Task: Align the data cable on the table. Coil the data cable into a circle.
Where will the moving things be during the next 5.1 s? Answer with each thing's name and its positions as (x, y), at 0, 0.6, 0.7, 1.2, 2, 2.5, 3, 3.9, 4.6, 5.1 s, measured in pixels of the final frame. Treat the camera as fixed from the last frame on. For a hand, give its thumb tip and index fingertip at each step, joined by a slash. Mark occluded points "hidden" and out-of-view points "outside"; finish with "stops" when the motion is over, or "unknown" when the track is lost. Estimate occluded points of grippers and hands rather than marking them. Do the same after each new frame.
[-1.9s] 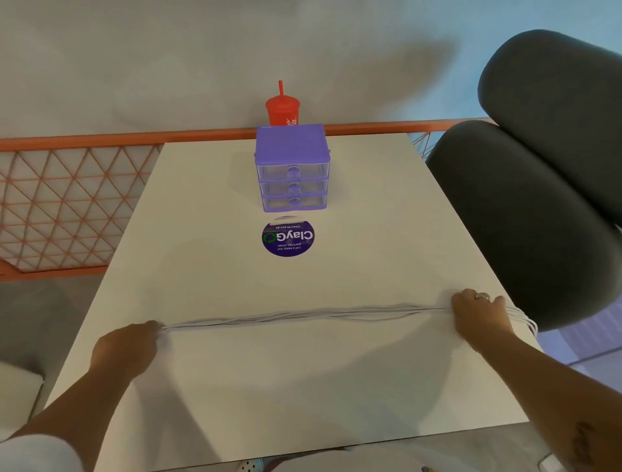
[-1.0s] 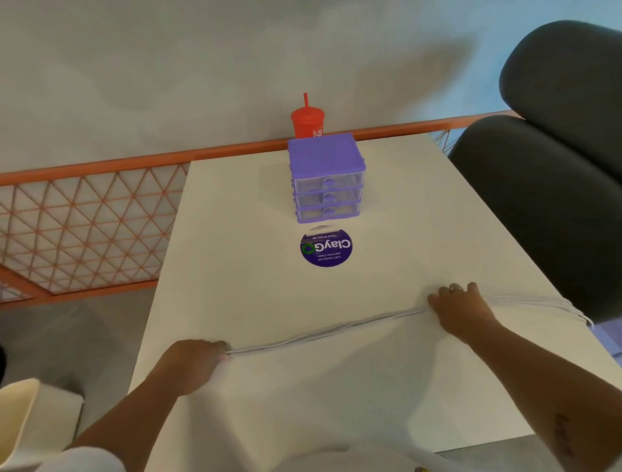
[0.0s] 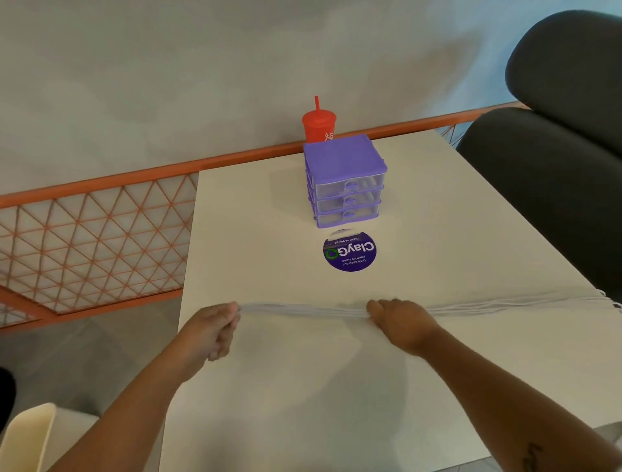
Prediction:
bundle of white data cables: (355, 312) (395, 267) (406, 262) (398, 262) (444, 342) (444, 311) (419, 233) (388, 191) (385, 201) (389, 216)
left hand: (239, 303)/(229, 328) (219, 258)/(226, 271) (221, 257)/(229, 268) (244, 243)/(251, 254) (373, 283)/(380, 331) (278, 283)/(304, 353) (258, 208)/(277, 250) (282, 221)/(302, 237) (397, 235)/(398, 240) (399, 257)/(382, 246)
right hand: (367, 313)/(368, 303) (399, 271)/(406, 266) (430, 268)/(418, 266) (428, 274)/(431, 272) (376, 279)/(365, 274) (457, 309)/(472, 323) (443, 230)/(448, 255) (438, 195)/(432, 218) (393, 217)/(398, 239) (374, 250)/(380, 267)

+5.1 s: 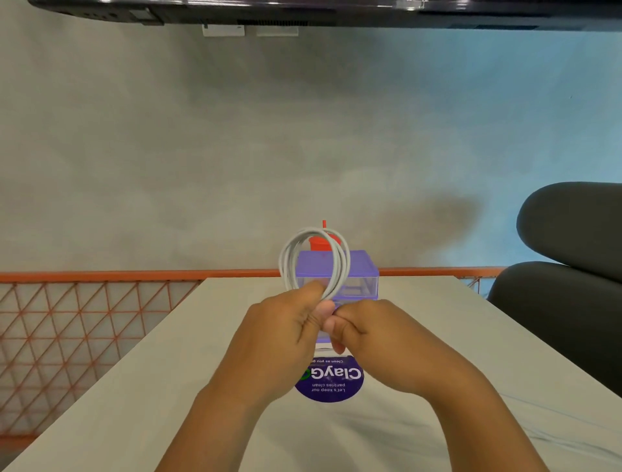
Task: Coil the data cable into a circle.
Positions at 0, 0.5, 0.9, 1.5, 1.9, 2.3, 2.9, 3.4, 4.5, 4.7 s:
bundle of white data cables: (335, 258) (322, 313) (337, 294) (347, 284) (353, 271) (367, 298) (345, 305) (345, 312) (324, 290) (327, 292)
left hand: (335, 300)/(330, 309) (292, 271)/(285, 312) (309, 280)/(328, 318) (327, 288)/(328, 327) (330, 287)/(350, 312) (338, 306)/(341, 348) (311, 296)/(310, 333) (325, 312)/(320, 353) (299, 288)/(288, 333) (289, 280)/(288, 321)
right hand: (318, 310)/(329, 347) (353, 316)/(370, 351) (370, 272)/(382, 303) (361, 272)/(354, 233) (342, 274)/(355, 285) (359, 300)/(364, 319) (350, 314)/(361, 314) (361, 266)/(364, 293) (339, 290)/(340, 309) (331, 308)/(343, 327)

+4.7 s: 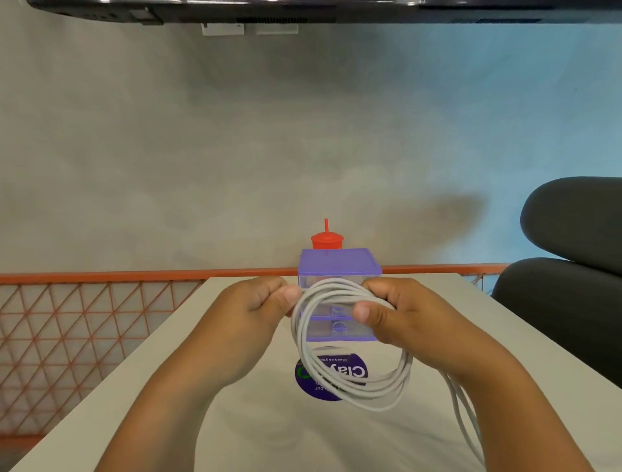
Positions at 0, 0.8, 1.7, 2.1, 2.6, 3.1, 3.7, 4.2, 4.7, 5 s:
bundle of white data cables: (330, 289) (337, 285) (336, 268) (327, 266) (315, 268) (310, 275) (323, 278) (330, 278) (340, 284) (324, 294)
left hand: (292, 278)/(291, 319) (301, 283)/(308, 320) (352, 301)/(343, 279) (331, 281)/(325, 285) (335, 281)/(255, 265) (327, 272)/(284, 242) (325, 273)/(314, 268) (321, 284)/(325, 294) (318, 310)/(329, 320) (301, 339)/(293, 356)
right hand: (334, 306)/(346, 325) (361, 273)/(376, 297) (355, 253)/(368, 301) (348, 261)/(348, 306) (339, 265)/(338, 309) (285, 349)/(302, 305) (314, 320)/(325, 313) (318, 327)/(342, 309) (340, 285)/(367, 296) (332, 300)/(338, 284)

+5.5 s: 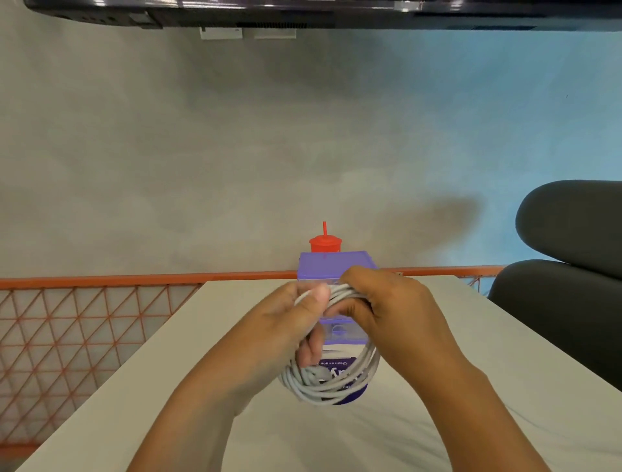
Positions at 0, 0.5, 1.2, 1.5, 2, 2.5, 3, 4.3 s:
bundle of white data cables: (335, 375) (328, 363) (338, 369) (334, 362) (337, 357) (330, 257) (325, 263) (336, 301)
left hand: (334, 278)/(339, 301) (298, 257)/(311, 308) (336, 285)/(342, 321) (333, 293)/(337, 282) (309, 267)/(320, 287) (291, 256)/(321, 288) (277, 254)/(311, 299) (291, 266)/(296, 316)
right hand: (330, 300)/(341, 310) (327, 299)/(349, 308) (359, 279)/(327, 264) (362, 276)/(332, 263) (349, 342)/(334, 272) (350, 309)/(334, 291) (351, 283)/(331, 272) (361, 324)/(382, 332)

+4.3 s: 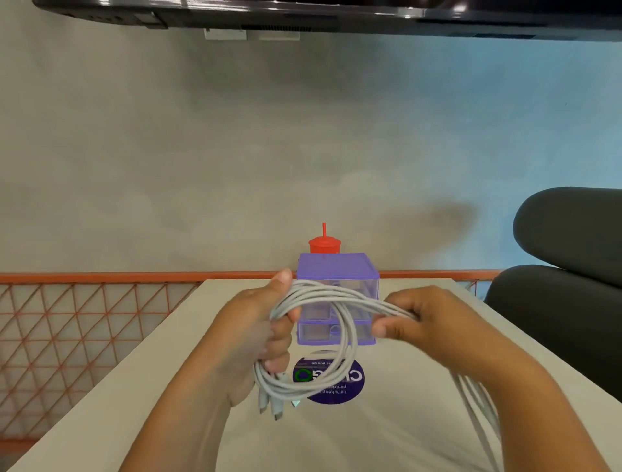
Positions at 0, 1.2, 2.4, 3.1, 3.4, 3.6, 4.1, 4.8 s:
bundle of white data cables: (335, 302) (350, 338) (358, 310) (380, 288) (406, 282) (356, 264) (376, 262) (394, 271)
left hand: (291, 267)/(296, 316) (322, 301)/(317, 349) (307, 272)/(323, 309) (354, 286)/(374, 322) (388, 302)/(401, 322) (314, 275)/(340, 282) (342, 277)/(372, 285) (373, 289)/(401, 318)
right hand: (359, 325)/(379, 333) (454, 337)/(428, 323) (377, 263)/(374, 286) (402, 260)/(386, 283) (443, 256)/(435, 265) (384, 272)/(376, 272) (418, 263)/(395, 284) (423, 261)/(411, 265)

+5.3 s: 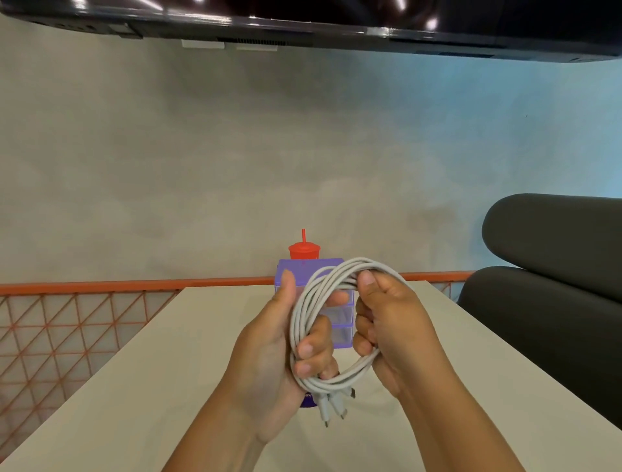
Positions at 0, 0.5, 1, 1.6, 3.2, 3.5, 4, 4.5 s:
bundle of white data cables: (340, 277) (338, 286) (347, 291) (354, 288) (250, 315) (290, 322) (322, 330) (351, 361)
left hand: (294, 279)/(357, 306) (312, 300)/(336, 328) (324, 301)/(342, 333) (352, 322)/(367, 329) (148, 297)/(152, 314) (220, 294)/(219, 320) (270, 299)/(283, 331) (314, 335)/(311, 378)
right hand: (358, 271)/(335, 280) (338, 291)/(316, 280) (345, 293)/(320, 287) (354, 282)/(334, 265) (507, 416)/(496, 402) (533, 286)/(514, 271) (413, 263)/(394, 240) (363, 306)/(356, 306)

